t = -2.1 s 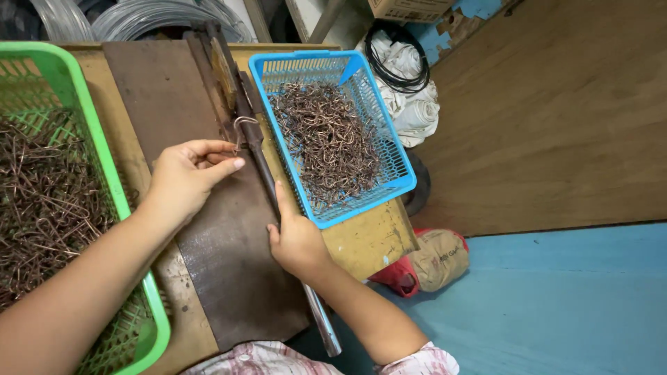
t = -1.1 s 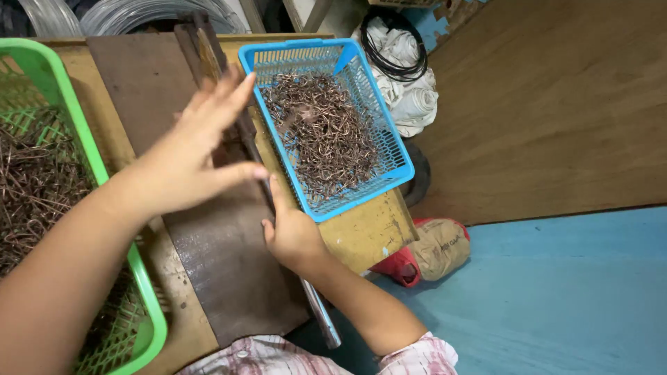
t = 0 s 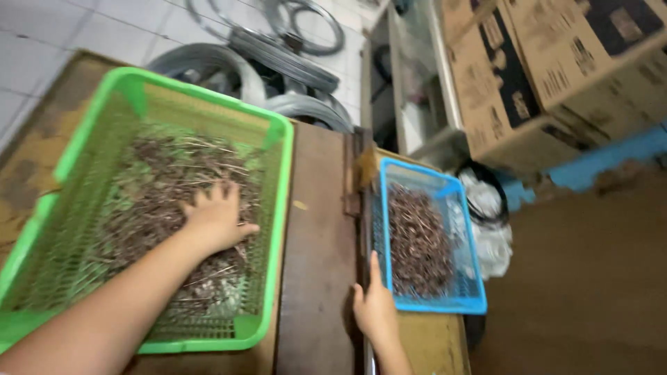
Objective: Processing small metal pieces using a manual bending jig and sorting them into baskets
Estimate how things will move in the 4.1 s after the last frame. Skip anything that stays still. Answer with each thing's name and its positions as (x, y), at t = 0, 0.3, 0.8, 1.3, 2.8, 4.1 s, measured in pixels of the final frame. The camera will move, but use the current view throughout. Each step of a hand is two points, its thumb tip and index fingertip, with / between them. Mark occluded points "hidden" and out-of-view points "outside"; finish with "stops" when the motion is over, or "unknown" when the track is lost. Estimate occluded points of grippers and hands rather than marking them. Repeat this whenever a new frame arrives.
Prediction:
copper wire hook: hidden hidden hidden hidden (236, 196) (250, 171)
left hand: (259, 228)/(233, 182) (253, 230)/(245, 201) (260, 228)/(241, 203) (237, 221)/(240, 204) (242, 181)/(252, 183) (244, 186)/(248, 178)

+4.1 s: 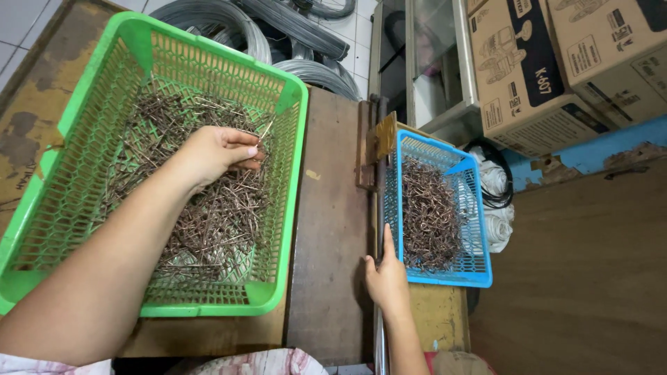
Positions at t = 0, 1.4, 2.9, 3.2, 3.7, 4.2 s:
long steel bending lever: (380, 239) (397, 237) (378, 243) (376, 250) (373, 251) (370, 242)
copper wire hook: (261, 138) (353, 154) hidden (373, 160) (373, 160) hidden
left hand: (255, 152)/(260, 144) (342, 153)/(348, 152) (386, 179)/(392, 169) (421, 243)/(433, 224) (416, 244)/(420, 223) (410, 248)/(416, 227)
right hand: (369, 259)/(389, 224) (384, 262)/(403, 218) (371, 265)/(389, 230) (365, 263)/(373, 266) (365, 269)/(379, 254) (361, 266)/(371, 259)

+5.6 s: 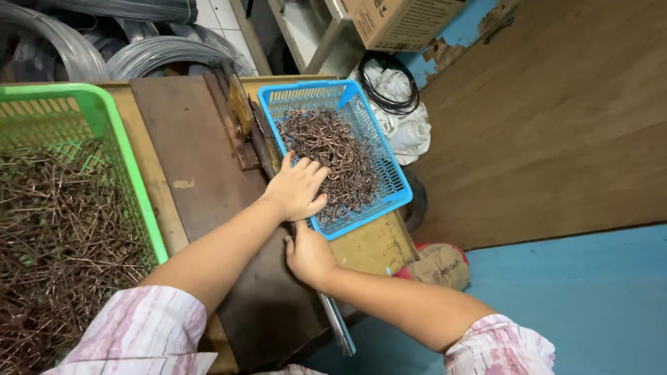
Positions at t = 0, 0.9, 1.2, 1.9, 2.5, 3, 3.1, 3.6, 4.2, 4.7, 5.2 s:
copper wire hook: hidden hidden hidden hidden hidden hidden hidden hidden (242, 145) (231, 155) (241, 121)
left hand: (326, 199)/(326, 173) (248, 143)/(222, 114) (241, 139)/(223, 120) (231, 135)/(230, 134) (232, 135)/(229, 133) (233, 136)/(230, 133) (232, 135)/(230, 133) (231, 134)/(228, 133) (234, 149)/(232, 146) (218, 153)/(217, 153) (229, 136)/(230, 129)
right hand: (288, 237)/(294, 225) (281, 239)/(291, 200) (282, 242)/(286, 200) stops

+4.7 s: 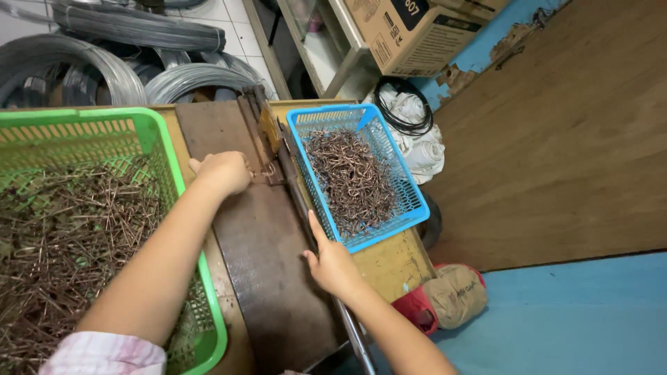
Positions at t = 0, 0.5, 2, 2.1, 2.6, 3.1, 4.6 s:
copper wire hook: (261, 173) (274, 142) hidden hidden hidden hidden hidden
left hand: (248, 171)/(246, 171) (262, 156)/(263, 149) (229, 244)/(177, 199) (202, 232)/(138, 197) (178, 218)/(117, 198) (175, 228)/(143, 201) (140, 223)/(152, 198)
right hand: (307, 256)/(310, 212) (305, 253)/(310, 213) (303, 250)/(313, 209) (306, 251)/(314, 211) (309, 247)/(317, 206) stops

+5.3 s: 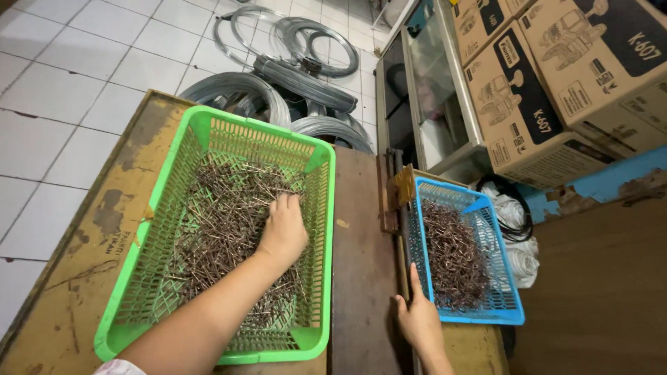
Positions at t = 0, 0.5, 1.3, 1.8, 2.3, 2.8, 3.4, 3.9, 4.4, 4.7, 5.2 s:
long steel bending lever: (409, 277) (408, 278) (411, 279) (411, 282) (428, 285) (428, 282) (419, 280) stops
copper wire hook: hidden (304, 211) (331, 211) (376, 216) (376, 203) (387, 204) (392, 202) (394, 202) stops
left hand: (296, 225)/(297, 198) (300, 219)/(303, 216) (314, 221)/(318, 211) (350, 221)/(354, 218) (352, 197)/(354, 203) (365, 199)/(366, 204) (375, 201)/(377, 203) (378, 199)/(379, 203) (379, 201)/(379, 203) (366, 206)/(380, 175) (473, 278)/(477, 252)
right hand: (398, 299)/(414, 263) (396, 300)/(413, 264) (398, 302)/(420, 265) (399, 308)/(415, 270) (416, 305)/(428, 264) (417, 304)/(429, 264) (409, 302)/(423, 265) (410, 304)/(422, 264) (406, 304)/(418, 266) (405, 304)/(420, 266) (402, 298)/(410, 286)

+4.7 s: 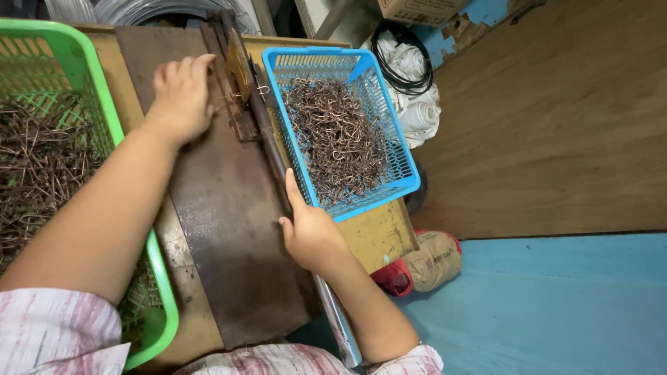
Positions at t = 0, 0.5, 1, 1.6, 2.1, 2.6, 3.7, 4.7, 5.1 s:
long steel bending lever: (289, 193) (292, 192) (290, 189) (286, 191) (285, 185) (286, 186) (284, 195) (304, 181) (303, 183)
copper wire hook: (246, 93) (246, 93) (246, 93) (246, 93) hidden hidden hidden (243, 103) (241, 116)
left hand: (211, 109)/(210, 56) (350, 166)/(353, 131) (341, 168)/(336, 143) (338, 173)/(337, 143) (336, 174)/(337, 147) (337, 178)/(338, 147) (224, 94)/(215, 82) (225, 108)/(218, 103) (223, 126)/(219, 128)
right hand: (283, 221)/(290, 170) (282, 213)/(291, 194) (282, 218)/(291, 196) (279, 214)/(291, 200) (279, 217)/(291, 211) (282, 214)/(293, 210) (283, 224)/(284, 177) (302, 216)/(301, 158) (299, 218)/(300, 162)

